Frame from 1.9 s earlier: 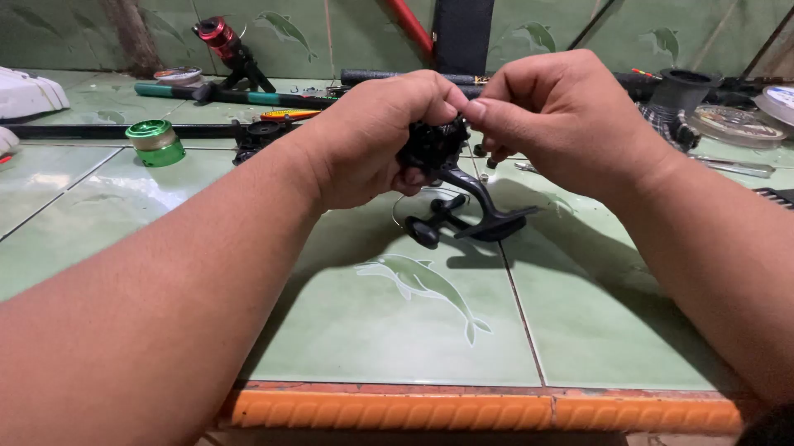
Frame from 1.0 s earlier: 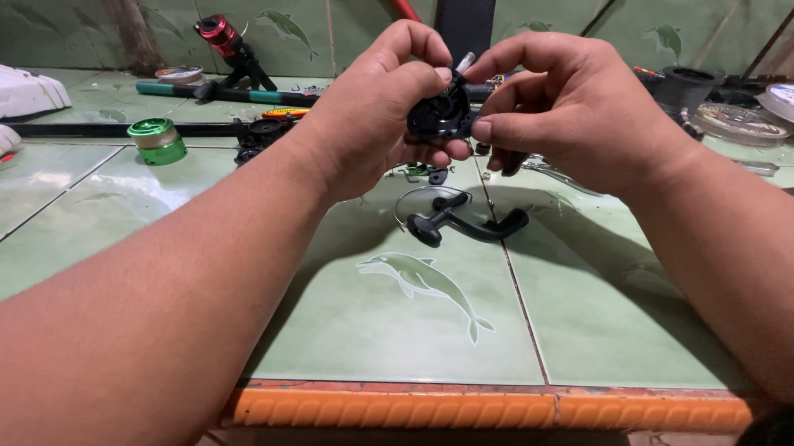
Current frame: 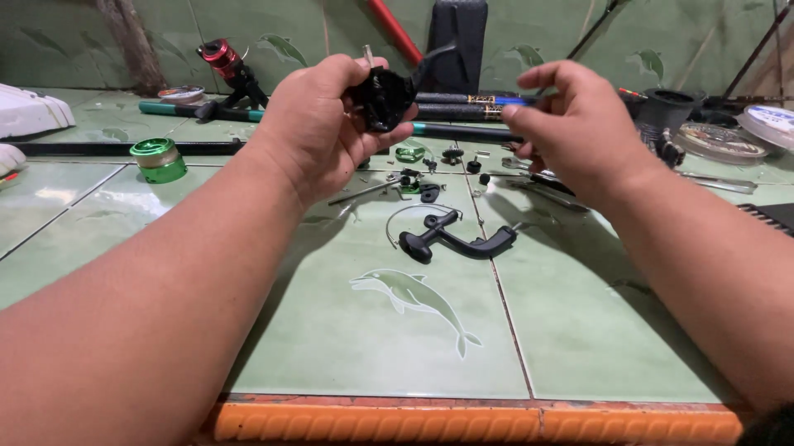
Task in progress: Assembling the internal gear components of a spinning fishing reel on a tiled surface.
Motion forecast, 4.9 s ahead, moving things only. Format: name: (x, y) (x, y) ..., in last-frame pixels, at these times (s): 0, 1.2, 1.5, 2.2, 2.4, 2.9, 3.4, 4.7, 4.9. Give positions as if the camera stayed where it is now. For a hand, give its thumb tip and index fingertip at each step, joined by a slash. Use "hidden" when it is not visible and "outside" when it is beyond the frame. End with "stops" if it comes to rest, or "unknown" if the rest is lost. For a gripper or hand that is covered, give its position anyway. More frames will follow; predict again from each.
black spinning reel body: (385, 99) (379, 75) (394, 90) (383, 93) (389, 95) (398, 104) (400, 103) (395, 96) (393, 95)
left hand: (355, 71)/(381, 66) (401, 88)/(395, 80) (430, 122)/(392, 67) (421, 118)/(376, 69) (423, 128)/(380, 74) (433, 140)/(381, 79) (435, 139)/(384, 70) (441, 122)/(369, 50) (436, 120)/(366, 49)
right hand: (514, 114)/(521, 86) (434, 158)/(434, 154) (424, 169)/(431, 162) (457, 101)/(454, 106) (451, 93)/(447, 91) (435, 112)/(433, 107) (441, 112)/(431, 101) (450, 93)/(440, 96) (450, 92)/(445, 95)

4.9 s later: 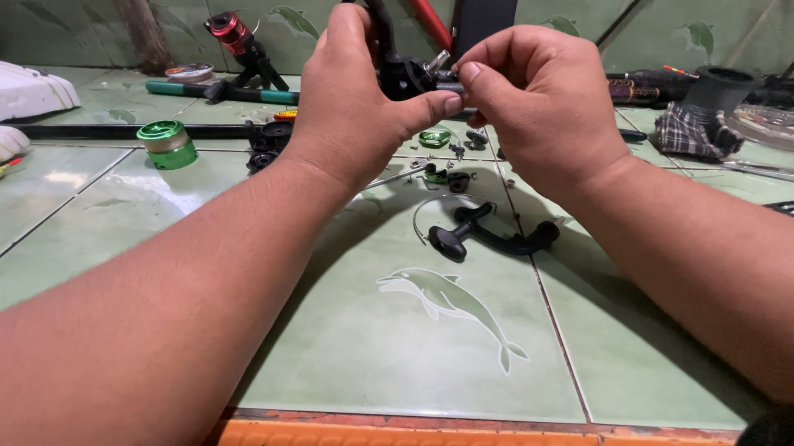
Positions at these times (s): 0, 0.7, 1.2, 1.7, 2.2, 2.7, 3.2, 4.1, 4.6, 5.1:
black spinning reel body: (406, 78) (405, 78) (403, 77) (405, 78) (411, 78) (414, 81) (422, 72) (429, 87) stops
small black reel pawl: hidden (472, 61) (472, 57) (467, 67) (446, 72) (444, 76) hidden hidden hidden hidden
left hand: (453, 106)/(377, 27) (454, 101)/(374, 35) (450, 98)/(377, 35) (450, 101)/(379, 38) (452, 102)/(391, 50) (444, 98)/(405, 57) (439, 81)/(426, 52) (435, 64)/(448, 62) (435, 62)/(450, 67) (435, 66)/(451, 60)
right hand: (469, 74)/(463, 78) (495, 51)/(480, 64) (493, 53)/(481, 60) (488, 67)/(476, 58) (463, 77)/(451, 67) (468, 81)/(450, 78) (481, 69)/(473, 53) (467, 90)/(450, 55) (465, 94)/(450, 60) (472, 85)/(460, 54)

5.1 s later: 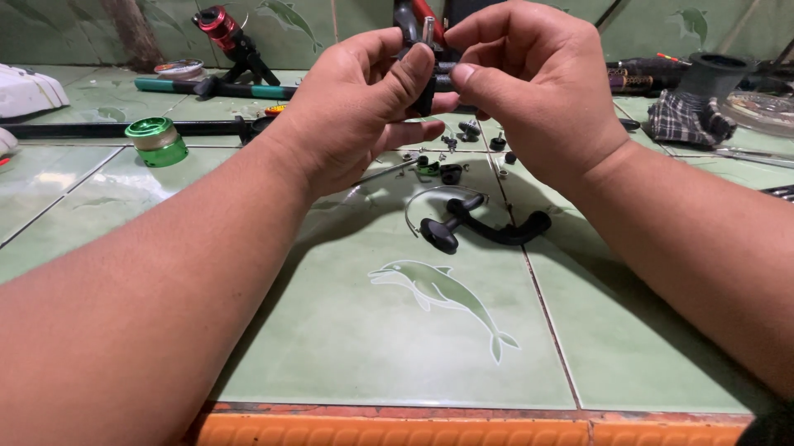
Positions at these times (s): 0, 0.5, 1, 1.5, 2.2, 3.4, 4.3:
black spinning reel body: (421, 82) (418, 80) (423, 72) (426, 77) (389, 67) (419, 91) (423, 87)
left hand: (425, 57)/(442, 51) (423, 52)/(444, 48) (439, 76)/(416, 41) (433, 77)/(413, 29) (431, 88)/(397, 46) (441, 98)/(430, 78) (433, 76)/(416, 42)
right hand: (463, 76)/(450, 45) (462, 73)/(452, 44) (449, 72)/(446, 68) (466, 73)/(458, 74) (474, 63)/(465, 69) (452, 78)/(455, 98) (464, 61)/(455, 64)

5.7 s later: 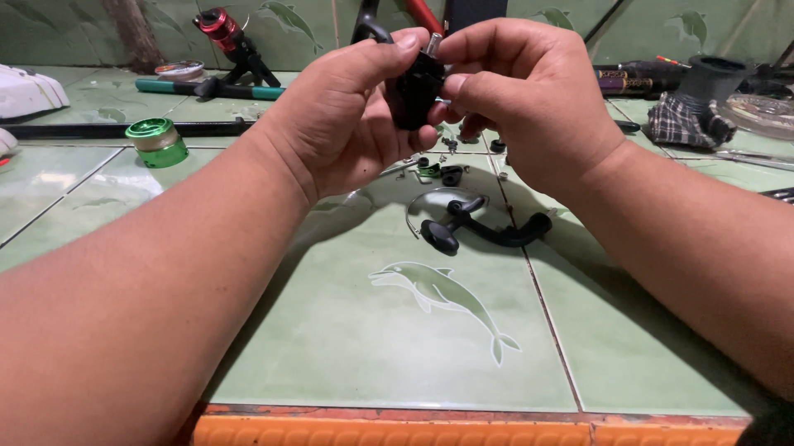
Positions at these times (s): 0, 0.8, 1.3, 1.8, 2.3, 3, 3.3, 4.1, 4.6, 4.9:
black spinning reel body: (417, 92) (359, 78) (360, 83) (376, 89) (390, 93) (395, 98) (397, 94) (405, 97) stops
tiny metal spring: hidden hidden (433, 155) (425, 123) (410, 67) hidden hidden hidden hidden hidden
left hand: (413, 36)/(443, 56) (336, 39)/(381, 59) (337, 43)/(382, 65) (352, 49)/(397, 64) (364, 49)/(398, 63) (375, 46)/(400, 69) (379, 43)/(417, 64) (377, 22)/(436, 63) (374, 31)/(420, 68) (374, 27)/(433, 65)
right hand: (458, 88)/(445, 59) (488, 124)/(479, 123) (449, 146)/(450, 144) (469, 101)/(470, 105) (421, 94)/(425, 80) (417, 97)/(412, 66) (434, 90)/(418, 64) (431, 97)/(415, 68) (428, 101)/(418, 77) (431, 100)/(415, 71)

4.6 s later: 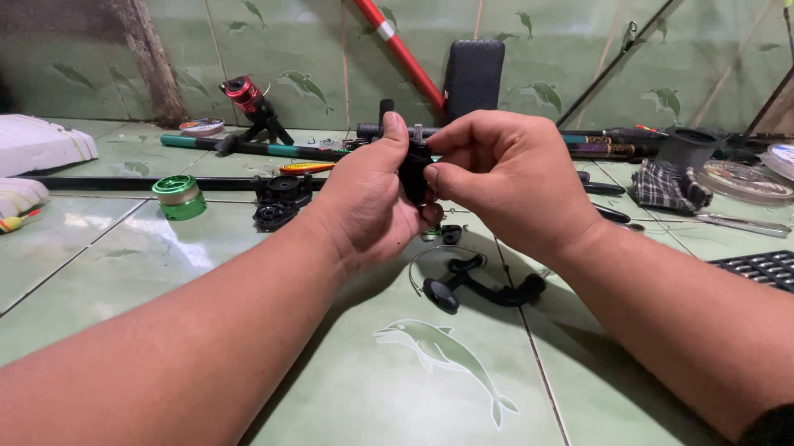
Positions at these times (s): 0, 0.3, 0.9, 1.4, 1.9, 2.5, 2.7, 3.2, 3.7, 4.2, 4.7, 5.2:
black spinning reel body: (416, 172) (415, 170) (415, 171) (418, 171) (413, 166) (421, 186) (428, 177) (432, 182) (431, 180) (371, 154) (369, 167) (375, 172)
black-handled screwdriver: (610, 213) (610, 213) (610, 213) (610, 213) (610, 213) (610, 213) (610, 213) (610, 213) (610, 213) (610, 213) (610, 213) (602, 261)
left hand: (390, 114)/(430, 144) (391, 112)/(441, 143) (389, 115)/(427, 146) (388, 120)/(419, 146) (386, 110)/(429, 146) (402, 115)/(458, 181) (392, 115)/(469, 155) (411, 157)/(450, 161) (423, 147)/(451, 151) (364, 117)/(371, 119) (381, 157)/(375, 126) (376, 157)/(380, 121)
right hand: (437, 177)/(428, 156) (440, 176)/(426, 152) (443, 181)/(429, 157) (442, 185)/(430, 162) (461, 146)/(446, 142) (467, 151)/(453, 142) (482, 134)/(470, 147) (490, 139)/(479, 145) (487, 142)/(481, 130) (492, 195)/(486, 190) (555, 180)/(551, 174) (566, 241)/(565, 239)

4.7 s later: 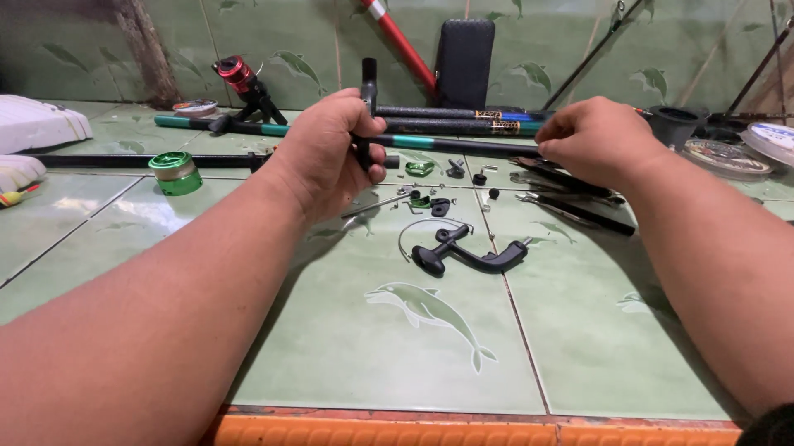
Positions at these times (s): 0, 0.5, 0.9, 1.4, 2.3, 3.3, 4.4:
black spinning reel body: (365, 136) (371, 141) (370, 107) (377, 108) (382, 113) (388, 116) (399, 140)
black-handled screwdriver: (583, 214) (585, 217) (586, 202) (454, 199) (510, 188) (492, 205) (476, 158)
left hand: (376, 126)/(371, 97) (372, 124)/(376, 91) (380, 130)/(363, 75) (386, 135)/(372, 80) (390, 140)/(375, 85) (393, 141)/(381, 87) (401, 168)/(396, 96)
right hand: (547, 152)/(543, 147) (556, 208)/(555, 207) (543, 191)/(548, 193) (470, 205)/(451, 197) (521, 186)/(502, 179) (504, 205)/(470, 208) (491, 156)/(452, 153)

